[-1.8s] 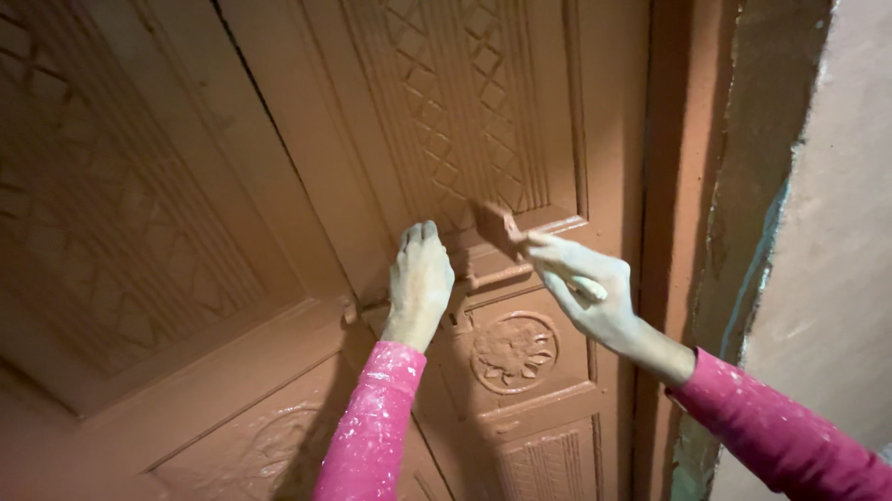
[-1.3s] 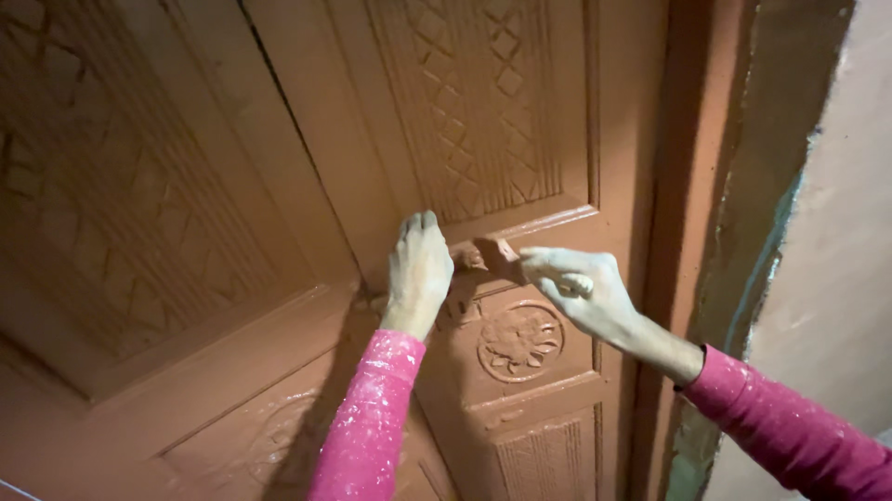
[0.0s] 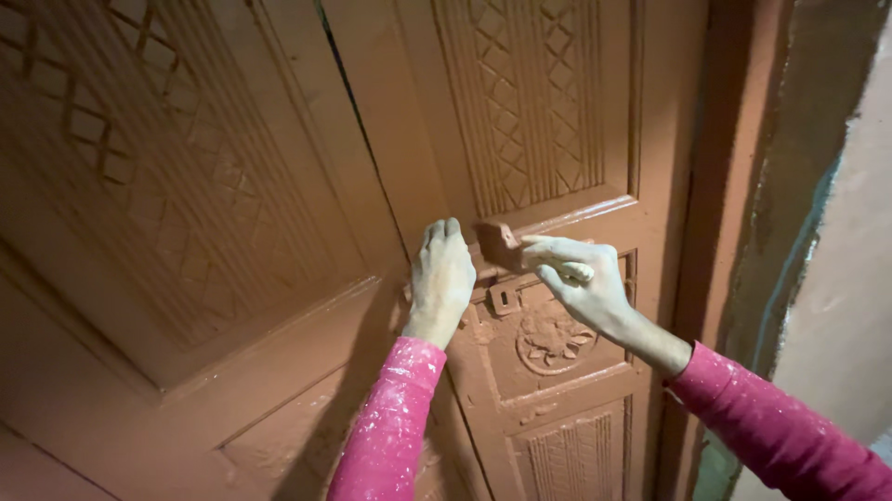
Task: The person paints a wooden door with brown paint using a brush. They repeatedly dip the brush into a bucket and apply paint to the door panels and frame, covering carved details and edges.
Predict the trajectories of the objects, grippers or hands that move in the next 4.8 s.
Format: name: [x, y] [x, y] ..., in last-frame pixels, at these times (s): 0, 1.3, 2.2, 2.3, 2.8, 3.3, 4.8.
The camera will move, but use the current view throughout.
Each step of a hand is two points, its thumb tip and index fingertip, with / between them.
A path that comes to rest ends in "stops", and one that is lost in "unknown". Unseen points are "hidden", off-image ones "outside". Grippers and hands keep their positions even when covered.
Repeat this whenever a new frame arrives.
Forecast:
paintbrush with pale wooden handle: [524, 255] [535, 223] [626, 194] [645, 142] [656, 243] [699, 126] hidden
left hand: [456, 244]/[454, 229] [460, 241]/[457, 226] [544, 211]/[538, 191] [557, 204]/[550, 184] [580, 163]/[578, 135] [604, 173]/[599, 145] outside
right hand: [541, 265]/[526, 249] [549, 246]/[539, 228] [655, 209]/[635, 196] [666, 161]/[660, 155] [703, 257]/[678, 251] [726, 174]/[710, 158] unknown

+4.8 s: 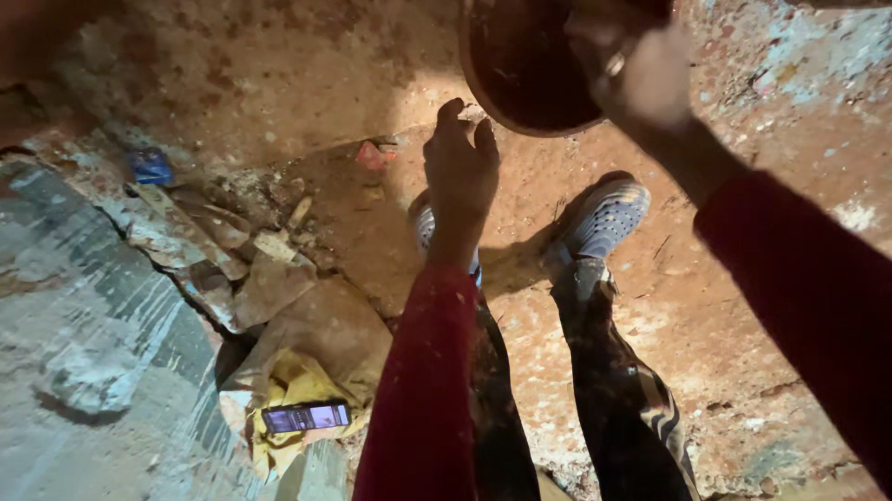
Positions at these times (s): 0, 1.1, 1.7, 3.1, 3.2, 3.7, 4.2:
left hand: [490, 90]/[459, 62] [504, 214]/[485, 191] unknown

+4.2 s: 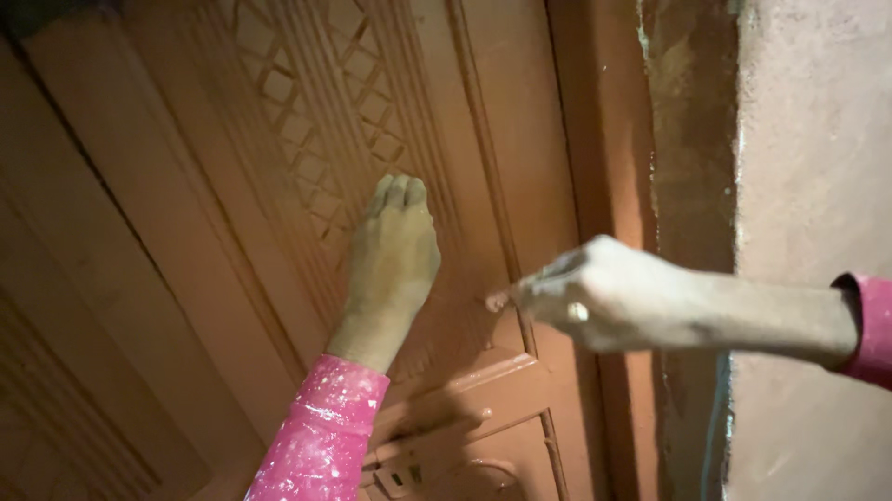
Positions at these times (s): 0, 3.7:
left hand: [422, 222]/[418, 194] [557, 11]/outside

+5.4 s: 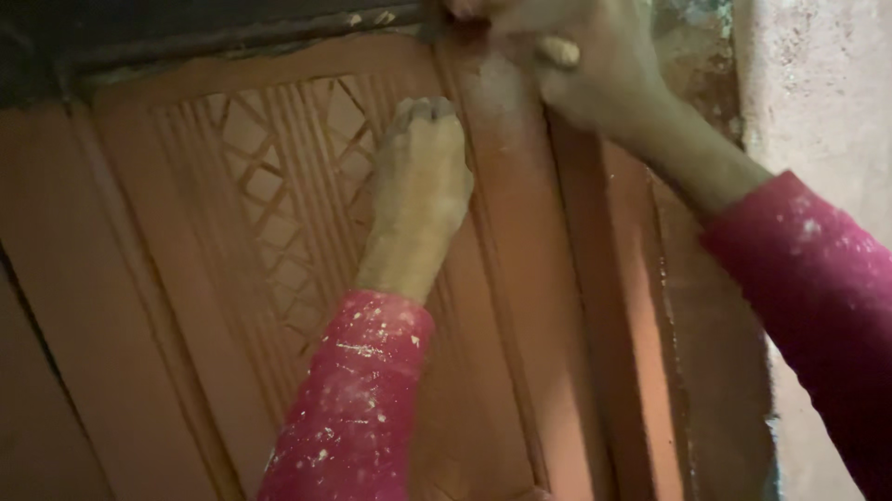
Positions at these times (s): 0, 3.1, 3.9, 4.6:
paintbrush with pale wooden handle: [491, 25] [479, 39] [485, 30] [509, 4]
left hand: [447, 156]/[444, 119] [369, 181]/[360, 130] [354, 176]/[343, 122] [349, 176]/[331, 114]
right hand: [509, 23]/[496, 33] [470, 57]/[439, 26] [469, 39]/[452, 27] [508, 41]/[496, 14]

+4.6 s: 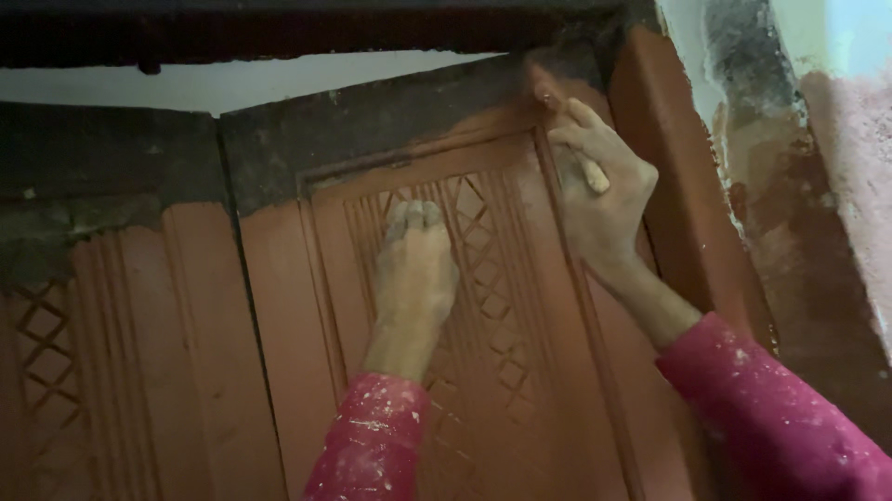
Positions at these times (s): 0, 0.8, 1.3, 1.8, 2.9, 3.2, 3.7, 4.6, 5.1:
paintbrush with pale wooden handle: [562, 125] [612, 101] [603, 124] [616, 159] [339, 238] [329, 245] [263, 267] [203, 257] [195, 257]
left hand: [437, 254]/[426, 207] [483, 217]/[469, 173] [521, 203]/[497, 152] [519, 217]/[497, 168] [286, 284]/[274, 236] [281, 293]/[271, 248] [260, 297]/[249, 244] [204, 309]/[193, 263] [195, 305]/[183, 255]
right hand: [562, 150]/[551, 133] [614, 129]/[613, 110] [618, 133]/[612, 122] [642, 184]/[622, 164] [352, 255]/[329, 250] [345, 252]/[326, 250] [285, 280]/[262, 278] [237, 266]/[206, 265] [219, 247]/[197, 252]

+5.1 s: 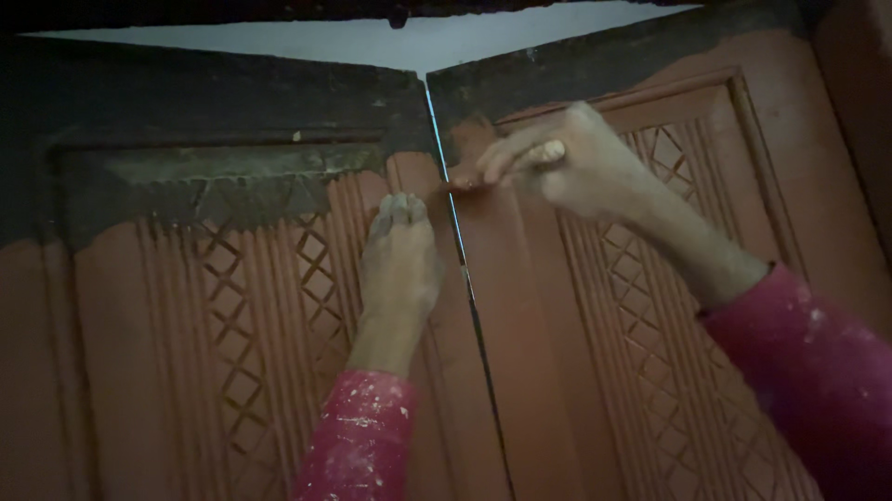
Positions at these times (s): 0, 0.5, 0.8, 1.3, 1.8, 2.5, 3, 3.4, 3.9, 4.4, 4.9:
paintbrush with pale wooden handle: [489, 174] [470, 175] [477, 183] [483, 181] [517, 174] [536, 174] [528, 304] [529, 282] [562, 441] [589, 317] outside
left hand: [420, 240]/[413, 193] [409, 253]/[396, 200] [405, 252]/[394, 199] [422, 260]/[410, 203] [460, 250]/[451, 199] [465, 251]/[455, 196] [442, 261]/[432, 221] [442, 286]/[439, 241] [459, 314]/[453, 265] [477, 394]/[473, 341] [491, 469]/[488, 410]
right hand: [513, 164]/[492, 169] [489, 167]/[474, 173] [482, 194]/[467, 195] [488, 178]/[468, 183] [532, 171]/[511, 172] [553, 177]/[538, 170] [554, 310]/[537, 306] [545, 282]/[536, 279] [631, 473]/[583, 456] [636, 371]/[609, 359] outside

